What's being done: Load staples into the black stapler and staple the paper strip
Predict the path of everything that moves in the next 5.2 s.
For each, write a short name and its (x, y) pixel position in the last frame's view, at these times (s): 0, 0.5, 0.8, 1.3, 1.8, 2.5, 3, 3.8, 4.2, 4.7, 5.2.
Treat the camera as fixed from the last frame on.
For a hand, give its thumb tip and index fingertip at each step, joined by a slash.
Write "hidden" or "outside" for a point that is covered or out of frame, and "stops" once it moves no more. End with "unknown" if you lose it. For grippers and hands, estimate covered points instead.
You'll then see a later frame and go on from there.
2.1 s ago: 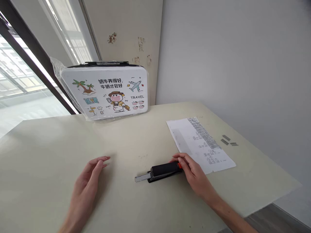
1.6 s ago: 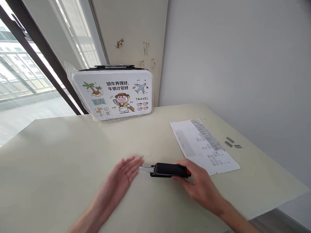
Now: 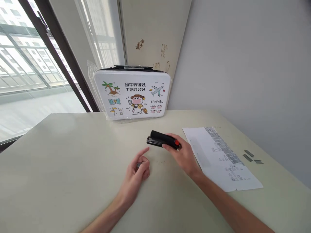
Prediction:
black stapler with orange button: (164, 140) (141, 131) stops
printed white paper: (219, 157) (219, 157) (219, 157) (219, 157) (219, 157) (219, 157) (219, 157) (218, 156) (207, 165) (156, 186) (148, 188)
strip of staples: (139, 164) (141, 162) (141, 161) (158, 159) (262, 159) (265, 166) (265, 166) (265, 166) (265, 166) (265, 166) (256, 160)
strip of staples: (259, 162) (259, 162) (259, 162) (259, 162) (259, 162) (259, 162) (259, 162) (259, 162) (259, 162) (259, 162) (255, 156)
left hand: (149, 160)/(150, 149) (139, 152)/(148, 151) (136, 151)/(149, 149) (142, 150)/(155, 150) (143, 150)/(152, 150) (149, 154)/(145, 167) (156, 162)/(144, 176) (159, 169)/(145, 175) (158, 168)/(145, 175) (156, 176)/(159, 155) (144, 187)/(152, 166)
right hand: (164, 144)/(165, 136) (142, 134)/(140, 127) (145, 132)/(143, 124) (161, 160)/(158, 158) (266, 154)/(262, 155) (242, 177)/(236, 169) (241, 176)/(234, 165) (233, 176)/(231, 158) (219, 188)/(218, 167) (165, 231)/(175, 195) (240, 153)/(252, 147)

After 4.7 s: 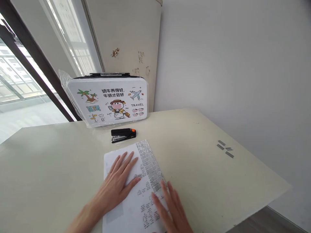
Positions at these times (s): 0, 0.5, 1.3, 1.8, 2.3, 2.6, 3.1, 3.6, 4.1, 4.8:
black stapler with orange button: (123, 135) (123, 135) (123, 135) (123, 135) (123, 135) (123, 135) (123, 135) (123, 135) (123, 135) (116, 127)
printed white paper: (134, 188) (124, 192) stops
strip of staples: (229, 155) (226, 150) (141, 146) (141, 149) (140, 146) stops
strip of staples: (222, 143) (222, 142) (138, 143) stops
strip of staples: (221, 147) (220, 146) (135, 146) (131, 147) stops
strip of staples: (229, 149) (226, 147) (172, 146) (135, 145) stops
left hand: (137, 179)/(139, 158) (126, 192)/(132, 170) (128, 194)/(135, 172) (128, 195)/(134, 173) (125, 191)/(131, 170) (124, 191)/(130, 170) (108, 170)/(106, 155) (99, 163)/(98, 156) (113, 139)/(109, 129) (115, 126)/(111, 125)
right hand: (146, 231)/(154, 194) (214, 146)/(224, 139) (136, 134)/(133, 137) (138, 135)/(138, 136) (136, 147)/(137, 144) (149, 137)/(149, 138) (166, 139)/(165, 142) stops

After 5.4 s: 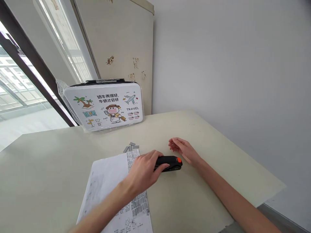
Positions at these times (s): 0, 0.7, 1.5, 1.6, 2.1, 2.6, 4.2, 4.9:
black stapler with orange button: (168, 163) (172, 170) (171, 170) (171, 170) (171, 170) (171, 171) (171, 167) (171, 166)
strip of staples: (126, 150) (126, 150) (126, 150) (126, 150) (127, 149) (152, 175) hidden hidden
left hand: (166, 163)/(163, 160) (149, 181)/(149, 169) (148, 178)/(147, 176) (146, 177)/(144, 173) (126, 147)/(123, 150) (150, 175)/(153, 174) (157, 173)/(155, 170) (154, 173)/(152, 174)
right hand: (173, 138)/(169, 143) (175, 148)/(172, 153) (169, 176)/(169, 168) (169, 177)/(169, 169) (169, 177)/(168, 169) (169, 176)/(168, 169) (171, 175)/(169, 165) (171, 173)/(170, 164)

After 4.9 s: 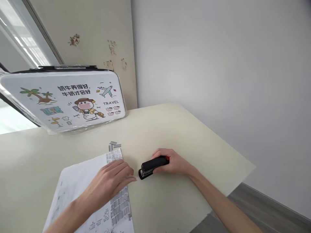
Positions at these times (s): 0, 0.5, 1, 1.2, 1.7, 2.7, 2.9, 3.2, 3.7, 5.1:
black stapler with orange button: (154, 166) (153, 175) (156, 192) (155, 202) (141, 219) (143, 222) stops
printed white paper: (90, 196) (91, 212) (91, 225) (95, 228) (107, 221) (114, 217) stops
right hand: (154, 174)/(152, 164) (153, 184)/(152, 174) (157, 199)/(154, 189) (156, 210)/(155, 199) (131, 207)/(125, 192) unknown

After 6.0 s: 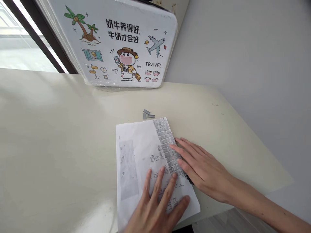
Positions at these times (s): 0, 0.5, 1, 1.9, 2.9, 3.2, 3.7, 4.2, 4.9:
black stapler with orange button: (193, 179) (213, 168) (215, 169) (213, 172) (211, 179) (212, 176) (211, 174) (211, 175) (198, 177)
left hand: (182, 221)/(190, 197) (174, 211)/(190, 197) (180, 222)/(193, 191) (179, 219)/(193, 192) (166, 216)/(195, 198) unknown
right hand: (178, 162)/(170, 146) (179, 161)/(167, 145) (179, 159)/(168, 143) (179, 159)/(167, 144) (212, 184)/(201, 178) (212, 181)/(203, 176) (211, 179)/(203, 175) (211, 184)/(200, 177) (184, 159)/(176, 147)

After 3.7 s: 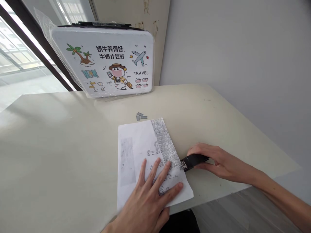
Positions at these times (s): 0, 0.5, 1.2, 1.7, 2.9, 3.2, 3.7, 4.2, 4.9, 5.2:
black stapler with orange button: (195, 161) (195, 161) (185, 165) (184, 165) (193, 157) (204, 153) (220, 149) (209, 138) (215, 142) (218, 142)
printed white paper: (148, 162) (148, 162) (148, 162) (148, 162) (148, 162) (148, 162) (148, 162) (148, 158) (151, 157) (151, 157)
left hand: (162, 202)/(184, 185) (168, 200)/(187, 181) (174, 205)/(184, 182) (176, 206)/(183, 183) (172, 199)/(183, 178) (176, 202)/(187, 178) (134, 182)/(143, 160) (129, 173)/(142, 155) (129, 177)/(142, 156) (130, 176)/(142, 156)
right hand: (194, 164)/(189, 162) (194, 168)/(187, 165) (171, 149)/(167, 141) (171, 148)/(167, 140) (188, 163)/(177, 147) (208, 156)/(199, 152) (220, 150)/(214, 146) (211, 135)/(202, 133) (215, 143)/(212, 138) (217, 143)/(214, 138)

